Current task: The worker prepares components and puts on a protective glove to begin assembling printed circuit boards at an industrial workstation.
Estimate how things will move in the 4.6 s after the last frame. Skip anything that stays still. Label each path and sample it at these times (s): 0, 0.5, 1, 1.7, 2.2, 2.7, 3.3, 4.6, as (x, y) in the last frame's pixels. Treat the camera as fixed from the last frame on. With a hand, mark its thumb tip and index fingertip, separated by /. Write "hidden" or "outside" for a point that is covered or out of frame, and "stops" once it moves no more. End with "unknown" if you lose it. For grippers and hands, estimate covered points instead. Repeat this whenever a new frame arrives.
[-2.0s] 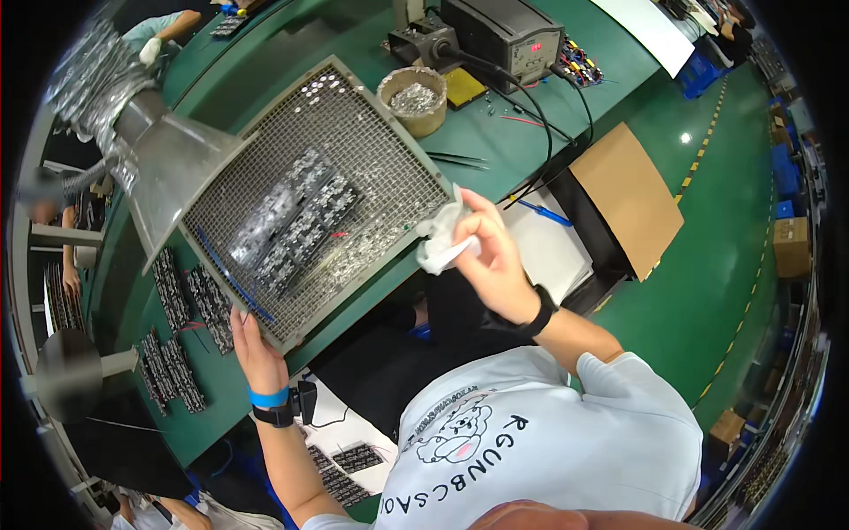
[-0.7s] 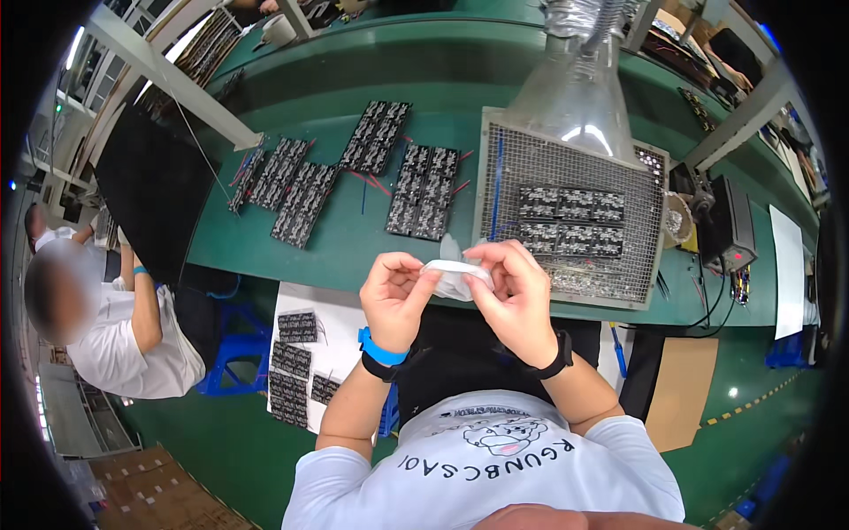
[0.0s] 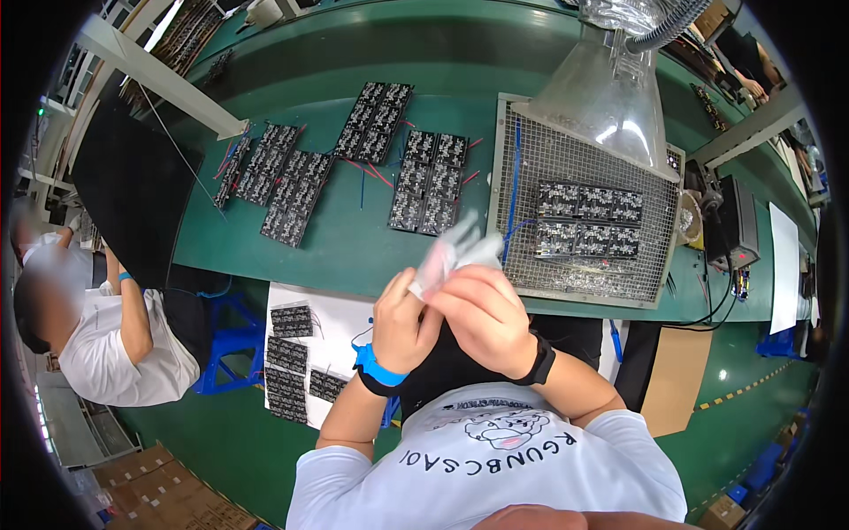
translucent white glove: (451, 254) (420, 272) (459, 266) (380, 249) (388, 265) (395, 253) (402, 271) (371, 279)
left hand: (435, 296)/(436, 282) (394, 273)/(413, 220) (432, 304)/(421, 251) (394, 286)/(370, 236) (380, 331)/(381, 306) (388, 283)/(378, 255) (380, 285)/(396, 277) (351, 294)/(358, 243)
right hand: (449, 305)/(435, 294) (468, 307)/(499, 221) (563, 255)/(557, 239) (426, 318)/(426, 297) (430, 288)/(419, 273) (421, 291)/(441, 266) (416, 334)/(406, 326) (384, 350)/(388, 343)

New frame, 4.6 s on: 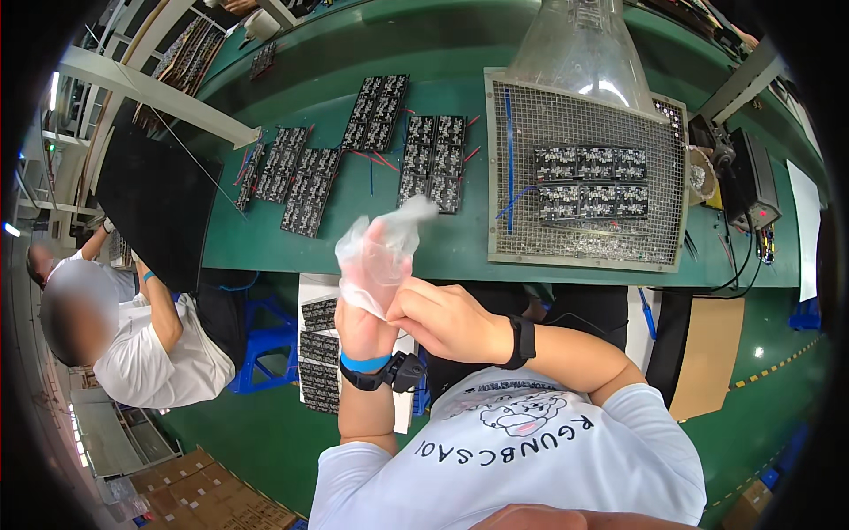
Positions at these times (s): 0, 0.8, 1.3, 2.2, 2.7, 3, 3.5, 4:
translucent white glove: (379, 256) (379, 244) (366, 248) (355, 248) (360, 245) (373, 229) (370, 210) (373, 221)
left hand: (359, 270)/(365, 224) (362, 290)/(375, 231) (404, 278)/(384, 241) (308, 257)/(336, 198) (314, 230)/(350, 185) (340, 211)/(370, 174) (401, 186)/(361, 143) (418, 196)/(377, 159)
right hand: (398, 324)/(400, 317) (399, 312)/(399, 297) (399, 318)/(402, 293) (402, 305)/(400, 289) (408, 319)/(408, 313) (412, 328)/(411, 320) (409, 286)/(408, 267) (411, 290)/(412, 281)

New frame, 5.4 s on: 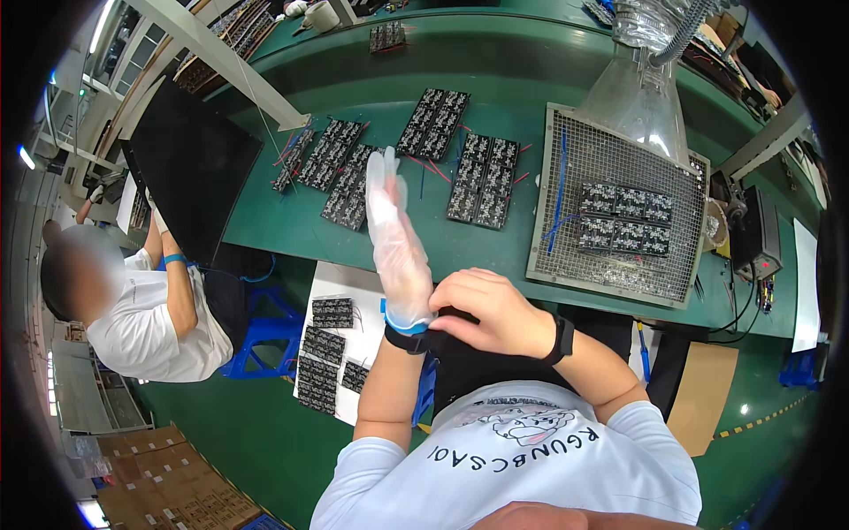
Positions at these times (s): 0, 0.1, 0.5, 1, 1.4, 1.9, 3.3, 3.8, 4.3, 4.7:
translucent white glove: (398, 245) (404, 245) (399, 244) (397, 259) (397, 266) (403, 277) hidden hidden hidden hidden
left hand: (395, 209)/(382, 165) (405, 207)/(382, 159) (397, 203)/(383, 155) (326, 233)/(378, 174) (334, 236)/(369, 180) (341, 249)/(374, 201) (552, 276)/(457, 184) (598, 269)/(571, 193) (584, 275)/(557, 184) (319, 24)/outside
right hand: (439, 330)/(441, 314) (432, 332)/(438, 312) (432, 349)/(440, 344) (438, 305)/(437, 300) (435, 333)/(444, 329) (444, 340)/(449, 337) (606, 308)/(607, 290) (649, 272)/(660, 240) (676, 267)/(680, 252) (687, 277)/(685, 268)

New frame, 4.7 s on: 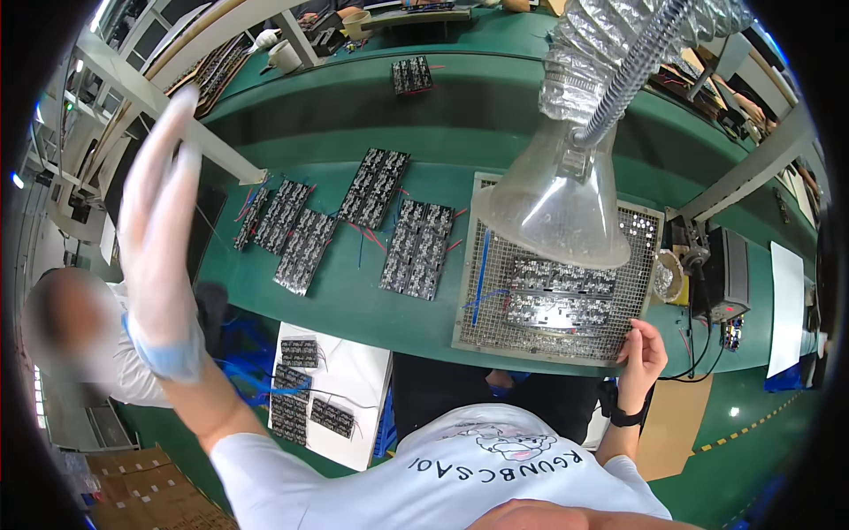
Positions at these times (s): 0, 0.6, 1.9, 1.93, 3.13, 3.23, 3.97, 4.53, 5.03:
black circuit board panel with red wires: (373, 187) (373, 187) (373, 187) (373, 187) (209, 412) (230, 435) (312, 457) (306, 445) (325, 432)
small black circuit board with wires: (332, 417) (332, 417) (332, 417) (332, 417) (332, 417) (332, 417) (332, 417) (332, 417) (322, 390)
left hand: (194, 173)/(184, 100) (380, 50)/(363, 56) (378, 211)/(314, 150) (384, 206)/(316, 146) (212, 391)/(179, 412) (227, 419)/(199, 453) (324, 443)/(301, 478) (313, 426)/(300, 462) (332, 365)/(303, 394)
right hand: (632, 329)/(630, 319) (623, 330)/(621, 324) (619, 325)/(617, 318) (619, 325)/(617, 319) (625, 319)/(622, 310) (626, 318)/(623, 308) (635, 312)/(633, 299) (639, 315)/(638, 301) (634, 322)/(632, 311)

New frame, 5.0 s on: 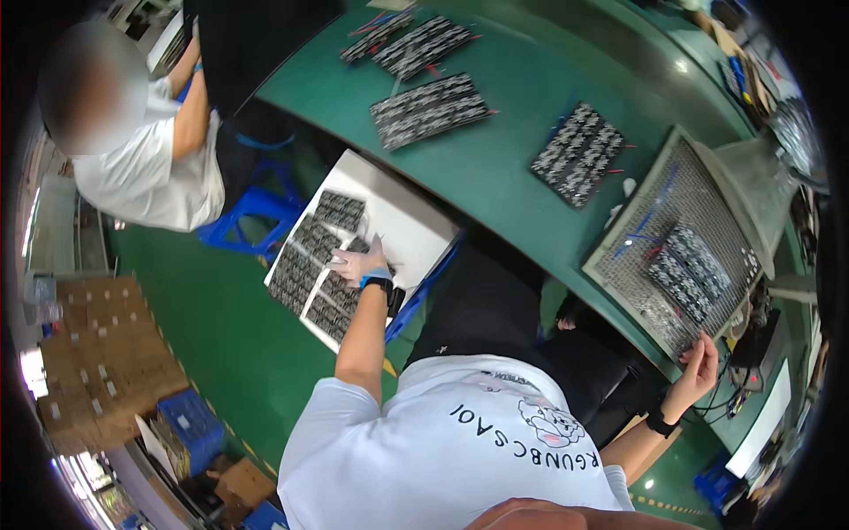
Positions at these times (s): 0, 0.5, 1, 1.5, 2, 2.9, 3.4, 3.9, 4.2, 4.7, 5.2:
black circuit board panel with red wires: (578, 154) (578, 154) (578, 154) (511, 98) (451, 95) (240, 213) (388, 242) (383, 228) (339, 189) (358, 181) (350, 178)
black circuit board panel with red wires: (428, 110) (428, 110) (428, 110) hidden hidden (248, 232) (398, 252) (402, 239) stops
left hand: (378, 235)/(330, 253) (391, 229)/(351, 218) (600, 185)/(579, 95) (486, 143)/(492, 33) (427, 135)/(425, 45) (223, 214)/(233, 202) (378, 224)/(377, 239) (396, 215)/(372, 248) (361, 164)/(340, 206) (377, 176)/(340, 179) (373, 195)/(347, 178)

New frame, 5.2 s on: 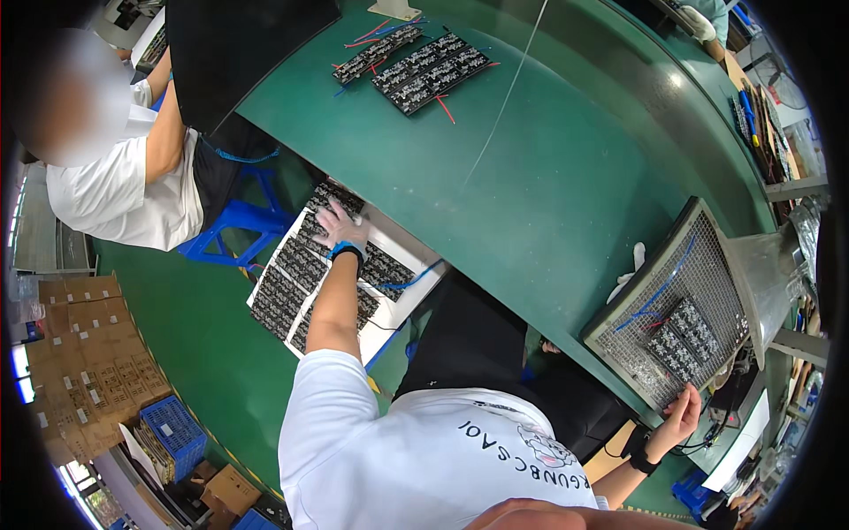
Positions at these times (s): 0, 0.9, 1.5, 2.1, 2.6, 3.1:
black circuit board panel with red wires: (430, 72) (430, 72) (430, 72) (430, 72) (449, 63) (290, 312)
left hand: (361, 218)/(333, 198) (372, 241)/(336, 232) (351, 252)/(306, 248) (430, 55)/(380, 23) (455, 92)/(403, 25) (257, 308)/(291, 298)

